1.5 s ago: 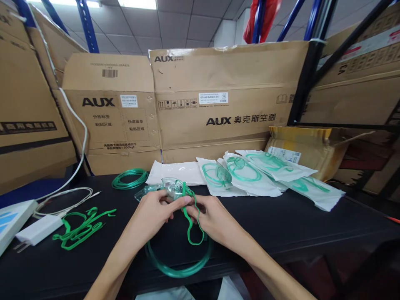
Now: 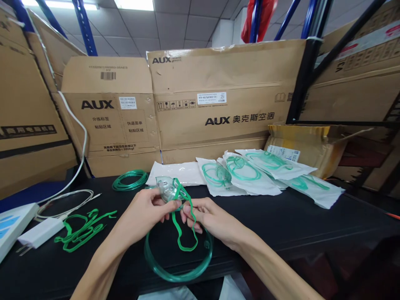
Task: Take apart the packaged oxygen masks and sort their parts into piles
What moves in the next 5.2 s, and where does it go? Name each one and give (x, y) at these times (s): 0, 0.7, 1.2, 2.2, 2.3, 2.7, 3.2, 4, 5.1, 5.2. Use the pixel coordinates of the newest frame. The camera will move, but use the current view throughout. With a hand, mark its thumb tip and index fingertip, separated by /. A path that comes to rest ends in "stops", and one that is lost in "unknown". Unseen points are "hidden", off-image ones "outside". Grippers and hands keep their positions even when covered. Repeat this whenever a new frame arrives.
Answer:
coiled green oxygen tubing: (179, 248) (176, 251) (180, 252) (185, 269) (187, 268) (196, 259) (196, 257) (229, 226) (158, 190) (148, 172)
clear oxygen mask: (168, 189) (166, 185) (166, 186) (170, 192) (171, 193) (135, 175) (173, 210) (165, 211) (167, 217) (167, 217)
green elastic strap: (184, 220) (186, 213) (187, 220) (183, 217) (185, 217) (150, 209) (180, 245) (174, 246) (174, 235) (174, 235)
left hand: (181, 201)/(169, 211) (183, 194)/(172, 206) (180, 197)/(169, 209) (180, 201)/(172, 208) (181, 203)/(173, 209) (158, 193)/(151, 199) (178, 229)/(161, 234) (173, 228)/(154, 236) (153, 165)/(152, 178) (141, 155)/(141, 165)
right hand: (180, 203)/(185, 222) (178, 201)/(177, 213) (177, 205)/(180, 219) (190, 211)/(178, 209) (191, 209)/(181, 214) (191, 203)/(194, 214) (196, 218)/(188, 209) (231, 188)/(222, 186) (189, 162)/(182, 162) (176, 159)/(172, 165)

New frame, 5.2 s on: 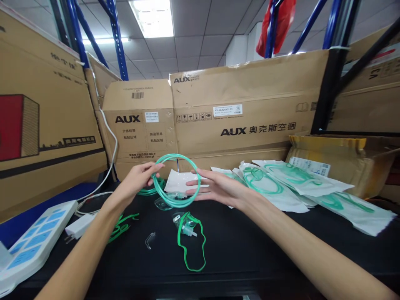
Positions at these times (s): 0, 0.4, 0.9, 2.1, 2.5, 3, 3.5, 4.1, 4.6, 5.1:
coiled green oxygen tubing: (177, 181) (156, 171) (150, 182) stops
clear oxygen mask: (184, 224) (184, 224) (184, 224) (197, 208) (203, 203) (215, 204) (218, 204) (222, 204) (216, 211) (240, 195)
green elastic strap: (192, 243) (192, 243) (192, 243) (205, 212) (197, 208) (206, 211) (203, 218) (206, 226) (207, 230) (202, 232)
metal nose clip: (176, 218) (176, 218) (176, 218) (193, 202) (201, 198) (213, 193) hidden hidden hidden (238, 185)
left hand: (164, 164)/(162, 173) (148, 167)/(147, 168) (145, 174)/(142, 176) (199, 206)/(192, 211) (210, 209)/(209, 206) (197, 205)/(201, 215) (205, 208)/(206, 198) (201, 207)/(199, 217) (208, 212)/(208, 206) (204, 214)/(203, 217)
right hand: (196, 169)/(191, 174) (171, 164)/(169, 166) (166, 172)/(165, 174) (197, 217)/(190, 202) (202, 206)/(196, 206) (206, 201)/(213, 207) (211, 203)/(211, 206) (214, 204)/(219, 201) (208, 213)/(211, 211) (230, 190)/(235, 191)

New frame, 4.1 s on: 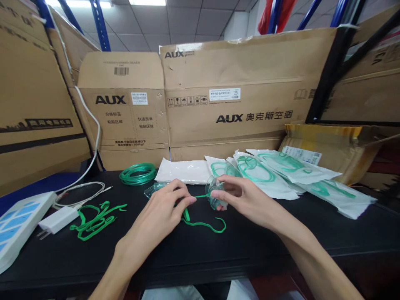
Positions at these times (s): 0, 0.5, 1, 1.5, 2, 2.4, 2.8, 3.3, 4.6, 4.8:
clear oxygen mask: (217, 194) (211, 201) (236, 184) (221, 193) (223, 190) (218, 195) (204, 205) (198, 193) (196, 193) (195, 195)
green elastic strap: (200, 218) (200, 222) (195, 224) (205, 224) (200, 200) (93, 227) (88, 233) stops
metal nose clip: hidden hidden (234, 173) (220, 183) (222, 183) (215, 187) (198, 199) (192, 191) (192, 190) (191, 194)
left hand: (194, 197)/(192, 207) (201, 202)/(202, 196) (197, 204)/(196, 208) (196, 228)/(201, 215) (189, 192)/(191, 198) (117, 190)/(111, 193) (199, 195)/(196, 208) (194, 184)/(193, 201) (194, 189)/(204, 185) (195, 191)/(203, 190)
right hand: (208, 195)/(214, 191) (202, 203)/(205, 201) (226, 179)/(231, 180) (215, 192)/(217, 190) (214, 191)/(217, 188) (209, 195)/(210, 189) (196, 210)/(193, 194) (199, 199)/(186, 182) (198, 189)/(191, 183) (197, 191)/(191, 183)

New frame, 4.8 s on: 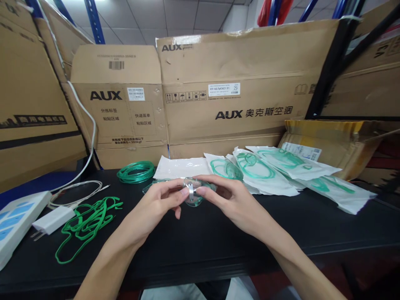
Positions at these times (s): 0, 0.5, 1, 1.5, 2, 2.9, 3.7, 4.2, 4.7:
clear oxygen mask: (194, 193) (198, 197) (200, 188) (201, 187) (201, 189) (202, 193) (200, 192) (201, 201) (198, 213)
metal nose clip: (191, 192) (196, 198) (199, 180) (196, 179) (196, 180) (198, 185) (188, 192) (190, 189) (167, 200)
left hand: (194, 188)/(203, 187) (200, 197)/(204, 193) (200, 186)/(200, 187) (198, 184)/(202, 191) (199, 186)/(202, 192) (200, 186)/(202, 176) (193, 197)/(195, 181) (194, 195)/(196, 180) (169, 213)/(166, 217)
right hand: (197, 188)/(190, 180) (199, 193)/(190, 180) (203, 183)/(197, 170) (202, 185)/(194, 172) (202, 187)/(193, 176) (202, 187)/(194, 177) (200, 197)/(198, 183) (202, 204)/(198, 192) (204, 216)/(198, 204)

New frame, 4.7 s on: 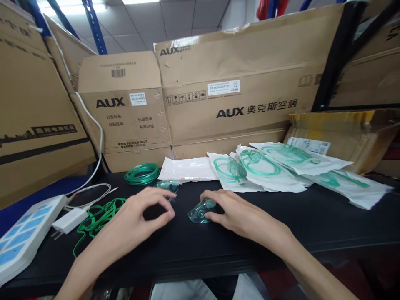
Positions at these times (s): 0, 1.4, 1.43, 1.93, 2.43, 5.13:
clear oxygen mask: (201, 212) (187, 186) (185, 186) (176, 192) (174, 193) (181, 187)
metal nose clip: (171, 200) (146, 229) stops
white and clear mask pouch: (265, 169) (265, 169) (265, 169) (265, 169) (265, 169) (237, 158)
oxygen mask with green tubing and strap: (259, 163) (259, 163) (259, 163) (259, 163) (259, 163) (231, 152)
left hand: (173, 212)/(170, 216) (167, 190)/(173, 184) (167, 190)/(173, 184) (168, 190)/(172, 185) (167, 191)/(171, 185) (194, 136)/(192, 140)
right hand: (208, 214)/(201, 203) (190, 188)/(191, 180) (189, 187)/(190, 179) (179, 192)/(174, 185) (182, 196)/(174, 184) (263, 162)/(248, 163)

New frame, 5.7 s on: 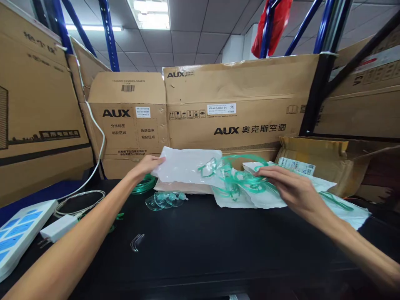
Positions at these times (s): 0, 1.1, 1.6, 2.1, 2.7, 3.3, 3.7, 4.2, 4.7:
white and clear mask pouch: (188, 166) (183, 179) stops
oxygen mask with green tubing and strap: (238, 173) hidden hidden (240, 211) (208, 235) (198, 238) (193, 237) (200, 235) (202, 233)
left hand: (171, 159)/(170, 161) (187, 184)/(186, 179) (201, 188)/(199, 183) (205, 175)/(202, 172) (195, 241)/(195, 216) (198, 254)/(193, 230) (185, 250)/(186, 228) (194, 257)/(196, 234) (192, 225)/(192, 238)

